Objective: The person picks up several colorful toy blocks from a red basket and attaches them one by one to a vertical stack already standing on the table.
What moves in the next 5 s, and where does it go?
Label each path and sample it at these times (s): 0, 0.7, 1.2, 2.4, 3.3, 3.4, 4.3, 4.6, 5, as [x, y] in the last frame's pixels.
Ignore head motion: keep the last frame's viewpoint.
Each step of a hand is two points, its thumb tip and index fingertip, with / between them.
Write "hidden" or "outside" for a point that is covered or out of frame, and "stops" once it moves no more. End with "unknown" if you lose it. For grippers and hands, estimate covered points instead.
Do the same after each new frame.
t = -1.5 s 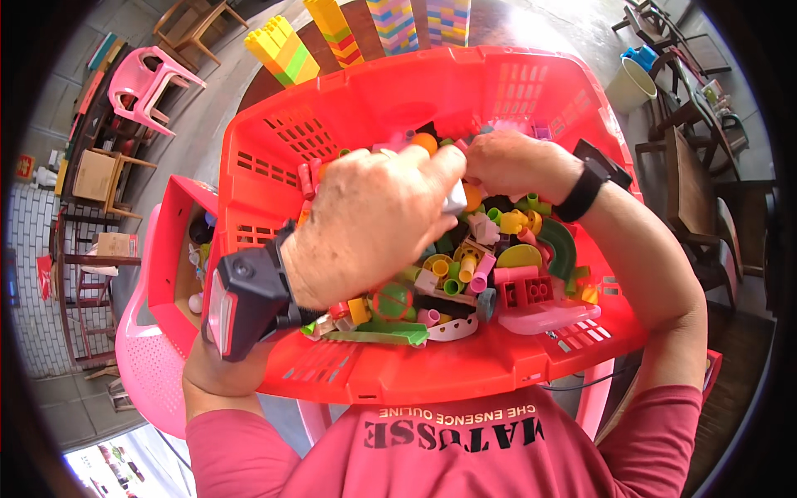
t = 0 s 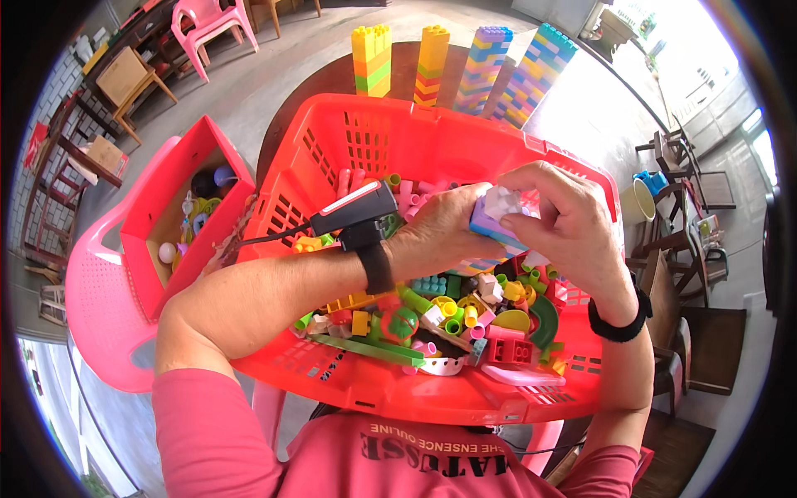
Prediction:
pastel block tower with teal wheeled base: [488, 239] [487, 236] [433, 147] [432, 141] [450, 160] [450, 159] [479, 210] [477, 213] [483, 220]
teal toy brick: hidden hidden hidden hidden [528, 187] [524, 201] [524, 166] [519, 177] [520, 188]
small white square brick: [501, 203] [487, 197] [405, 68] [411, 73] [433, 93] [431, 91] [471, 155] [470, 164] [482, 177]
left hand: [502, 255]/[505, 215] [493, 248]/[500, 217] [452, 124]/[453, 101] [452, 126]/[450, 93] [470, 154]/[469, 116] [468, 151]/[468, 116] [491, 215]/[495, 180] [489, 218]/[492, 181] [485, 226]/[490, 192]
right hand: [517, 219]/[512, 192] [504, 205]/[503, 173] [487, 240]/[491, 235] [531, 213]/[529, 198] [539, 197]/[542, 185] [537, 204]/[540, 192] [548, 190]/[539, 156] [536, 194]/[530, 167] [530, 209]/[538, 186]

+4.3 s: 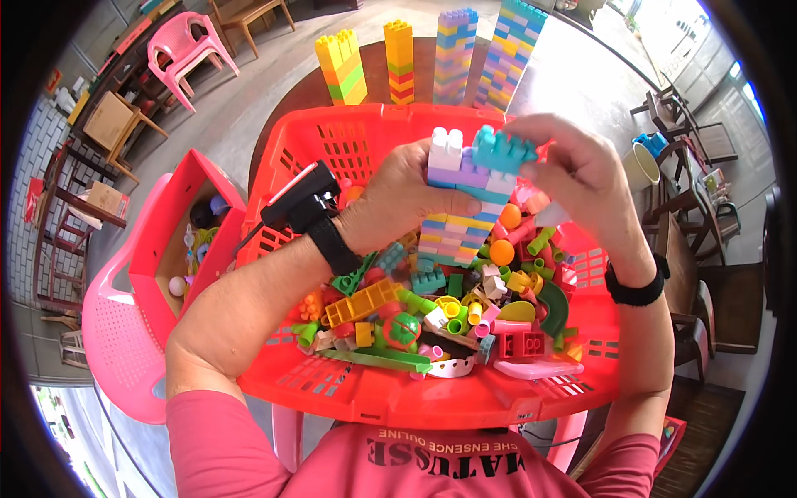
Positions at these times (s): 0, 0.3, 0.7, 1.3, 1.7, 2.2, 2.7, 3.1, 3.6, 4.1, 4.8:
pastel block tower with teal wheeled base: [463, 204] [463, 208] [470, 214] [474, 219] [465, 222] [452, 210] [448, 218] [441, 259] [446, 243] [445, 249] [468, 173]
teal toy brick: [503, 151] [498, 164] [501, 175] [504, 190] [497, 185] [476, 156] [466, 161] [462, 227] [468, 207] [456, 224] [505, 140]
small white square brick: [446, 148] [448, 158] [461, 170] [467, 182] [462, 175] [436, 151] [431, 161] [436, 182] [441, 205] [455, 171] [475, 120]
white toy block: [552, 214] [541, 223] [539, 226] [545, 239] [531, 237] [515, 235] hidden hidden hidden hidden [531, 211]
left hand: [477, 208]/[477, 170] [476, 211]/[474, 172] [474, 220]/[475, 183] [481, 232]/[487, 188] [475, 226]/[479, 184] [472, 194]/[462, 123] [448, 213]/[458, 144] [444, 235]/[459, 190] [447, 222]/[455, 189] [433, 239]/[437, 215] [410, 279]/[386, 248]
right hand: [532, 172]/[518, 137] [520, 179]/[507, 151] [516, 196]/[521, 170] [516, 212]/[522, 184] [501, 204]/[504, 176] [487, 203]/[478, 128] [464, 219]/[468, 136] [465, 239]/[459, 185] [471, 226]/[472, 194] [459, 246]/[464, 219] [492, 172]/[503, 134]

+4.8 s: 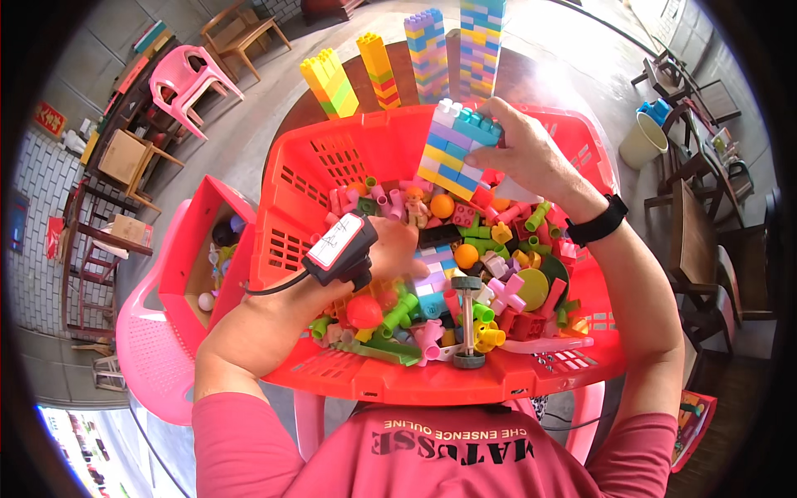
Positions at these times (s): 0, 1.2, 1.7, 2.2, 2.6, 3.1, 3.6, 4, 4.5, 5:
pastel block tower with teal wheeled base: [453, 164] [457, 156] [455, 153] [451, 152] [454, 155] [434, 184] [299, 31] [334, 57] [349, 89] [356, 91]
teal toy brick: [478, 127] [493, 81] [518, 73] [509, 85] [519, 76] [469, 116] outside [328, 8] [348, 55] [348, 61]
small white square brick: [447, 113] [453, 73] [478, 52] [474, 64] [477, 50] [426, 109] [228, 1] [304, 20] [330, 67] hidden
white toy block: [514, 190] [515, 181] [504, 192] [506, 202] [500, 222] [499, 225] hidden hidden hidden hidden
left hand: [416, 271]/[391, 244] [458, 190]/[452, 165] [458, 190]/[431, 122] [456, 191]/[418, 98] [457, 200]/[420, 98] [444, 181]/[431, 133] [286, 20]/outside [327, 38]/[318, 29] [344, 80]/[334, 72] [348, 79]/[326, 68]
right hand: [470, 159]/[476, 122] [483, 122]/[480, 98] [479, 133]/[482, 111] [471, 150]/[474, 133] [466, 155]/[470, 123] [444, 172]/[441, 138] [445, 196]/[442, 162] [445, 214]/[442, 190] [441, 238]/[437, 219] [448, 244]/[436, 230]

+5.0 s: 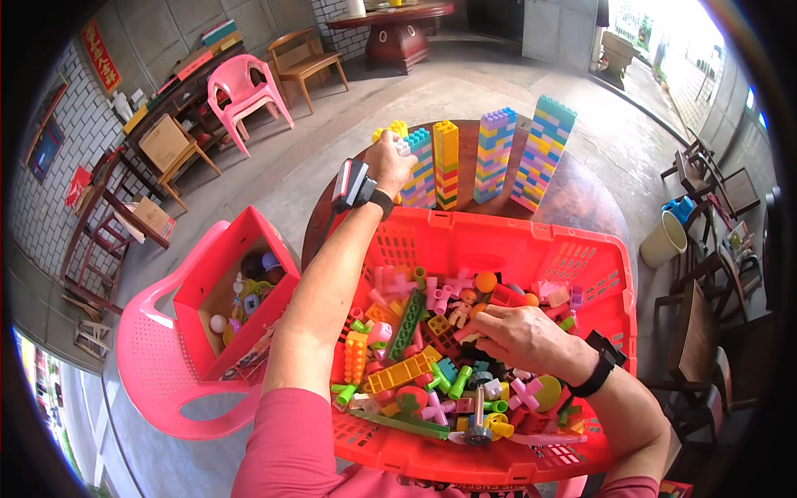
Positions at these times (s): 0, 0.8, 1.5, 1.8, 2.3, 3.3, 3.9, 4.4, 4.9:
pastel block tower with teal wheeled base: [418, 171] [412, 171] [412, 170] [412, 170] [412, 167] [496, 300] [542, 239] [557, 219] [555, 219]
teal toy brick: [417, 138] [413, 137] [413, 135] [413, 134] [411, 136] [520, 219] [598, 166] [618, 140] [617, 139]
small white square brick: hidden hidden hidden hidden hidden [475, 217] [566, 140] [587, 115] [584, 113]
white toy block: hidden hidden hidden hidden hidden [536, 339] [561, 302] [553, 309] [548, 315]
left hand: [414, 157]/[395, 139] [408, 159]/[393, 140] [414, 161]/[392, 134] [408, 155]/[392, 140] [406, 156]/[392, 145] [490, 248]/[485, 220] [507, 297]/[505, 270] [510, 291]/[501, 259] [505, 301]/[498, 267]
right hand: [481, 346]/[474, 332] [479, 343]/[482, 330] [480, 345]/[479, 331] [481, 345]/[476, 331] [485, 335]/[485, 319] [500, 314]/[495, 270] [546, 256]/[543, 213] [538, 260]/[539, 225] [529, 273]/[531, 234]

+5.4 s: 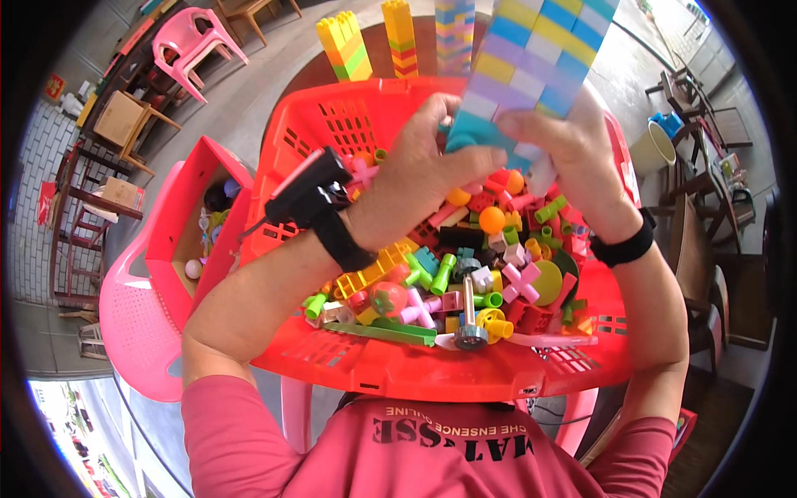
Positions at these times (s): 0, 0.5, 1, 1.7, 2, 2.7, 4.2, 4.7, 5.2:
pastel block tower with teal wheeled base: [528, 62] [535, 81] [522, 97] [500, 124] [499, 138] [500, 117] [518, 88] [525, 74] [535, 52]
white toy block: [540, 174] [563, 150] [555, 158] [551, 162] [548, 167] stops
toy axle with gray wheels: [470, 303] [469, 278] [432, 214] [415, 231] stops
white and pink curved piece with holes: hidden hidden [459, 302] [459, 302] [469, 264] [488, 181] [430, 154] stops
yellow round pipe piece: [494, 325] [505, 321] [487, 248] [412, 181] [380, 155] stops
narrow blue toy brick: hidden hidden hidden hidden hidden [467, 254] [469, 231] [480, 241] [480, 241]
left hand: [499, 153]/[477, 122] [489, 355]/[521, 343] [468, 271]/[477, 262] [436, 185]/[459, 177] [474, 324]/[490, 320] [444, 175]/[459, 167] [453, 242]/[468, 216] [469, 290]/[483, 279] [445, 107]/[467, 132]
right hand: [506, 119]/[502, 80] [547, 91]/[530, 38] [528, 101]/[520, 52] [523, 104]/[510, 63] [535, 112]/[509, 80] [520, 113]/[507, 71] [511, 109]/[507, 56] [511, 110]/[504, 83] [513, 113]/[509, 80]

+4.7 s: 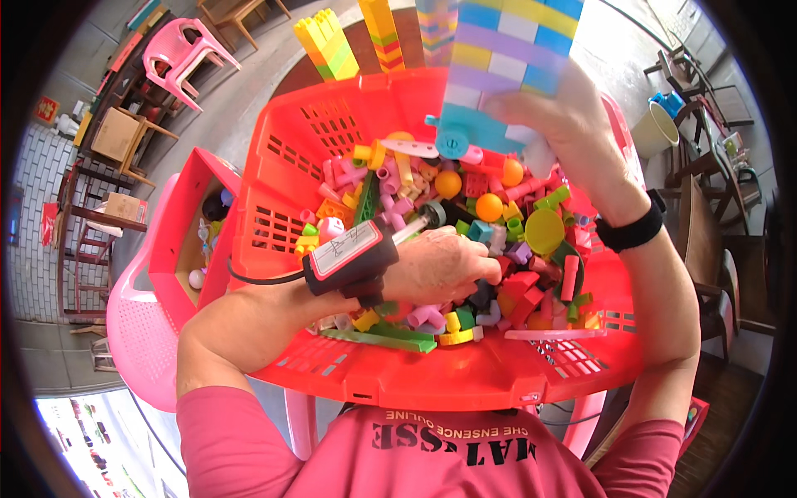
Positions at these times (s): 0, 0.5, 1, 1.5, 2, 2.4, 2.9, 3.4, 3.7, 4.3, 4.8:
pastel block tower with teal wheeled base: [508, 56] [517, 31] [502, 43] [512, 36] [521, 25] [510, 36] [516, 36] [504, 43] [512, 29] [512, 27] [523, 30]
white toy block: [539, 157] [539, 158] [546, 161] [541, 164] [536, 158] [536, 163] [530, 166] [518, 172] [522, 176] [524, 176] [528, 178]
left hand: [468, 289]/[483, 277] [425, 99]/[453, 124] [441, 100]/[470, 122] [466, 135]/[459, 117] [351, 79]/[353, 75] [427, 150]/[430, 112] [476, 151]/[455, 107] [479, 163]/[465, 130] [473, 166]/[466, 120] [486, 157]/[460, 118] [475, 163]/[461, 117]
right hand: [495, 96]/[487, 68] [497, 100]/[492, 64] [512, 76]/[492, 64] [497, 113]/[487, 67] [499, 111]/[494, 66] [497, 115]/[489, 70] [494, 115]/[492, 84] [484, 122]/[483, 90] [485, 130]/[476, 89] [481, 131]/[474, 92] [490, 131]/[477, 85]

